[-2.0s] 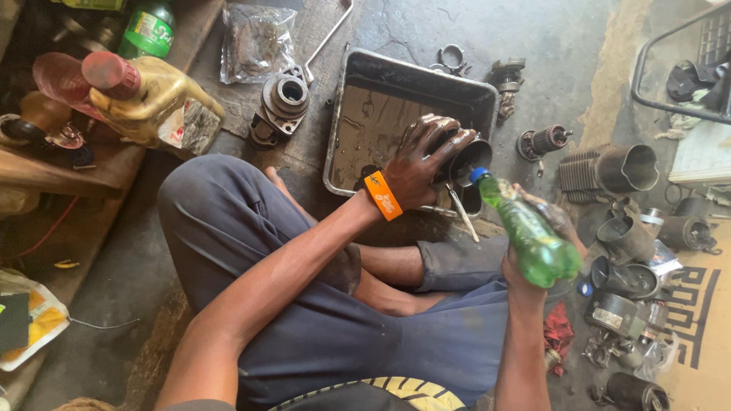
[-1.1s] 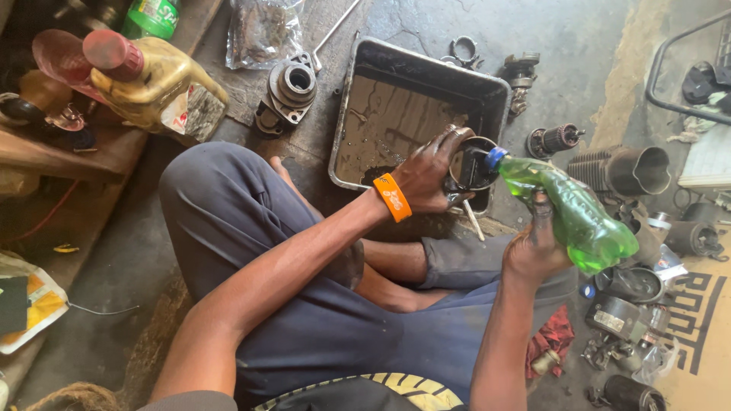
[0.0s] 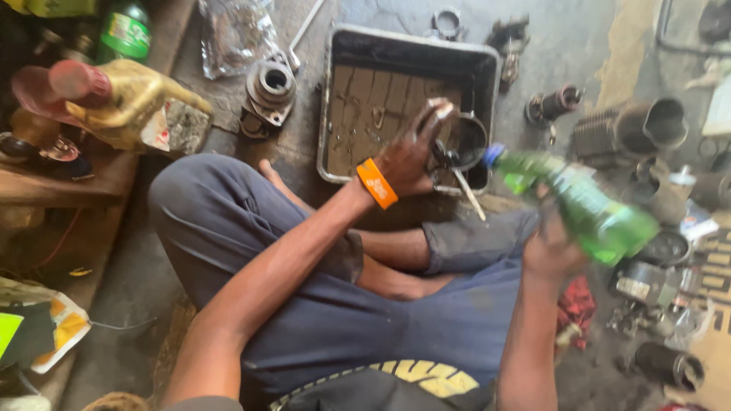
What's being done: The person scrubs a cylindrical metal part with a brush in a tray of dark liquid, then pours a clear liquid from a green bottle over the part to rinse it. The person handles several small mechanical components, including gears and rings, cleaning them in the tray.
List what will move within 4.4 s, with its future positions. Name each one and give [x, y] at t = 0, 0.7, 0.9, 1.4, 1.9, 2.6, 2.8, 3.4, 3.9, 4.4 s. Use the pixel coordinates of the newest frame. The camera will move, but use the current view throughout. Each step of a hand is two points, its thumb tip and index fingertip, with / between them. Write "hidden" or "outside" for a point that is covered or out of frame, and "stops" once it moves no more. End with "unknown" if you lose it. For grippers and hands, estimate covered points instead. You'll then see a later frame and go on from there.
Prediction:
black cylindrical metal housing: [460, 140] [413, 110] [415, 114] [415, 123] [416, 120] [415, 116] [414, 117] [411, 98] [410, 64] [335, 84]
green plastic bottle with blue cap: [577, 205] [576, 168] [573, 156] [582, 149] [614, 145] [597, 195] [603, 195] [546, 169] [549, 167] [576, 182]
left hand: [445, 171]/[450, 107] [408, 100]/[382, 99] [416, 101]/[408, 103] [427, 112]/[417, 116] [416, 104]/[412, 119] [415, 105]/[404, 114] [415, 105]/[407, 113] [430, 126]/[395, 70] [413, 105]/[352, 23] [344, 92]/[290, 49]
right hand: [543, 190]/[562, 179] [549, 162]/[575, 151] [545, 148]/[590, 136] [549, 146]/[593, 140] [568, 145]/[622, 132] [563, 184]/[609, 173] [576, 188]/[619, 174] [542, 169]/[537, 155] [534, 168]/[524, 152] [551, 188]/[540, 166]

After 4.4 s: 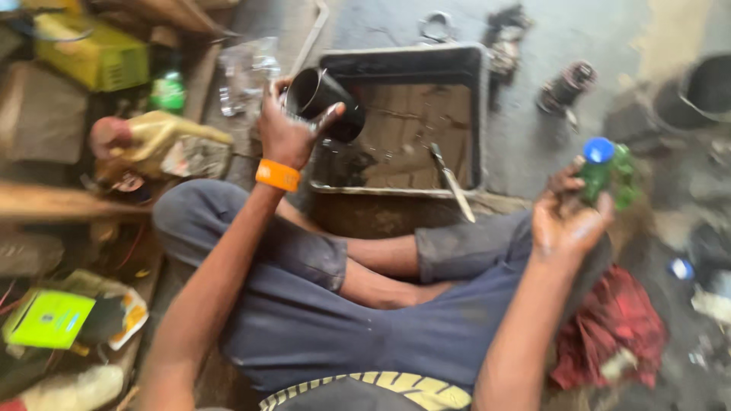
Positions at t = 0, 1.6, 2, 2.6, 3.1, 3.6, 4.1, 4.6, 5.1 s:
black cylindrical metal housing: [324, 104] hidden hidden [294, 34] stops
green plastic bottle with blue cap: [603, 174] [676, 246] [676, 257] [657, 249] stops
metal drive shaft with pinion: [506, 40] [506, 40] [506, 40] [506, 40] [506, 40] [506, 40] [520, 51] [537, 52] [494, 35]
right hand: [606, 185]/[591, 161] outside outside outside [551, 148]/[554, 141] [504, 144]/[513, 134] [523, 50]/[554, 9] [561, 49]/[584, 26] [485, 52]/[488, 18]

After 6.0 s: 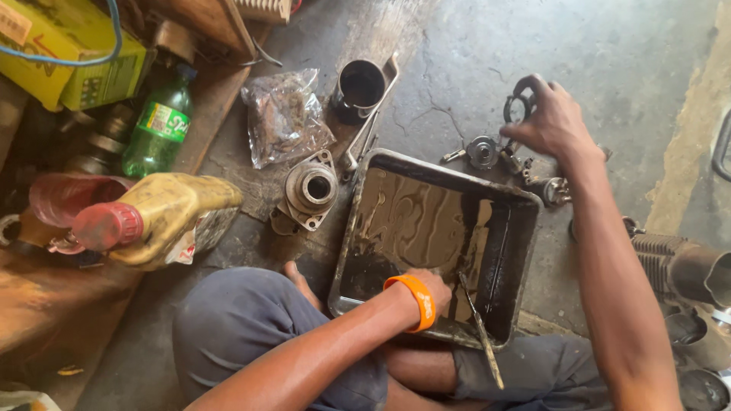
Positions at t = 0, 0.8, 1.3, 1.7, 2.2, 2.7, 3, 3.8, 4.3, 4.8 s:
metal ring gear: [519, 108] [439, 258] stops
round metal gear plate: [483, 152] [484, 148] [507, 150] [453, 250] [444, 246] stops
small metal plunger pin: [453, 155] [453, 155] [453, 155] [453, 155] [454, 145] [457, 149] [472, 150] [443, 227] [423, 281] [423, 281]
left hand: [431, 307]/[432, 301] [429, 263]/[426, 259] [425, 259]/[422, 253] [418, 243]/[414, 240] [426, 246]/[422, 244] [418, 244]/[415, 242] [417, 248]/[416, 243] [412, 238]/[409, 235] [421, 247]/[416, 246] [422, 244]/[420, 240]
right hand: [500, 137]/[511, 101] [478, 157]/[491, 128] [496, 151]/[502, 125] [457, 232]/[451, 204] [455, 151]/[450, 137] [454, 150]/[459, 144] [459, 147]/[464, 140] [428, 269]/[437, 256] [524, 153]/[534, 142] [506, 164]/[510, 146]

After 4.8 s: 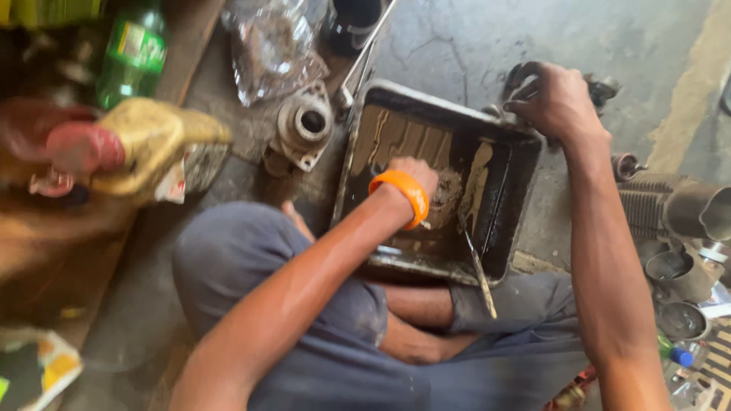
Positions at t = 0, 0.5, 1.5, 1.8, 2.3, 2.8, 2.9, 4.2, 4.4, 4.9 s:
small dark metal lever part: [514, 97] [485, 106] [427, 154] hidden hidden hidden hidden hidden hidden hidden
small metal bushing: hidden hidden [521, 107] [517, 107] [520, 100] [519, 101] [518, 106] [475, 156] stops
left hand: [419, 193]/[417, 190] [419, 189]/[413, 189] [391, 186]/[388, 186] [397, 187]/[393, 189] [407, 192]/[402, 193] [403, 194]/[399, 192] [404, 195]/[400, 192] [404, 192]/[399, 191] [403, 192]/[398, 192] [409, 193]/[402, 192]
right hand: [508, 108]/[512, 88] [460, 112]/[480, 109] [425, 165]/[425, 149] [523, 104]/[526, 91] [513, 111]/[511, 100] [523, 116]/[519, 112] [522, 116]/[523, 114] [560, 100]/[563, 83] [532, 97]/[540, 75] [505, 96]/[509, 83]

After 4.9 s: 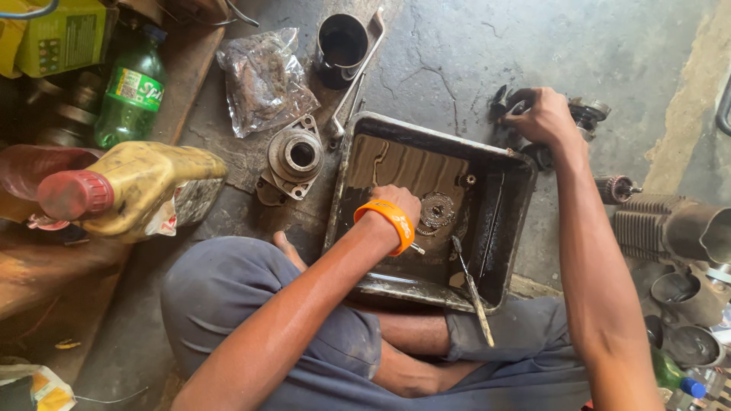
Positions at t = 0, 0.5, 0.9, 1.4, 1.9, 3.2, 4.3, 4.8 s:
small greasy metal fitting: [515, 108] [511, 110] [549, 139] [450, 166] [592, 204] [521, 196] [473, 229] [448, 227]
left hand: [408, 214]/[401, 213] [407, 211]/[403, 211] [399, 221]/[402, 207] [413, 207]/[411, 196] [378, 213]/[374, 210] [374, 212]/[369, 213] [422, 190]/[442, 171] [437, 184]/[442, 148]
right hand: [499, 118]/[504, 104] [497, 122]/[503, 104] [533, 151]/[535, 135] [451, 181]/[455, 156] [571, 187]/[575, 180] [497, 197]/[498, 190] [464, 240]/[468, 216] [445, 242]/[451, 214]

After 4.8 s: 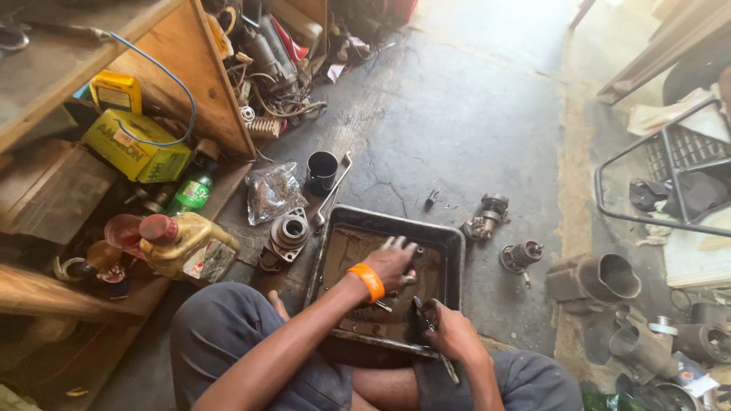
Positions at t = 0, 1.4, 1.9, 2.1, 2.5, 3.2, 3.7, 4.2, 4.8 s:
green plastic bottle with blue cap: [605, 403] [605, 403] [605, 403] [605, 403] [605, 403] outside [605, 401] [513, 238] [478, 247]
small metal plunger pin: [384, 306] hidden hidden hidden [372, 292] [355, 296] [367, 295] [391, 277] [400, 268]
small greasy metal fitting: [427, 316] [446, 312] [449, 314] [559, 398] outside hidden hidden hidden hidden
left hand: [411, 277]/[411, 247] [388, 294]/[392, 290] [376, 304]/[381, 295] [373, 303]/[383, 291] [350, 289]/[362, 273] [326, 290]/[334, 282] [349, 286]/[354, 278] [400, 258]/[409, 249] [401, 270]/[407, 257]
right hand: [428, 333]/[429, 306] [440, 321]/[442, 302] [439, 322]/[445, 300] [563, 388]/[555, 368] outside outside/[569, 392] [588, 395]/[574, 372] [504, 229]/[515, 218] [465, 265]/[492, 246]

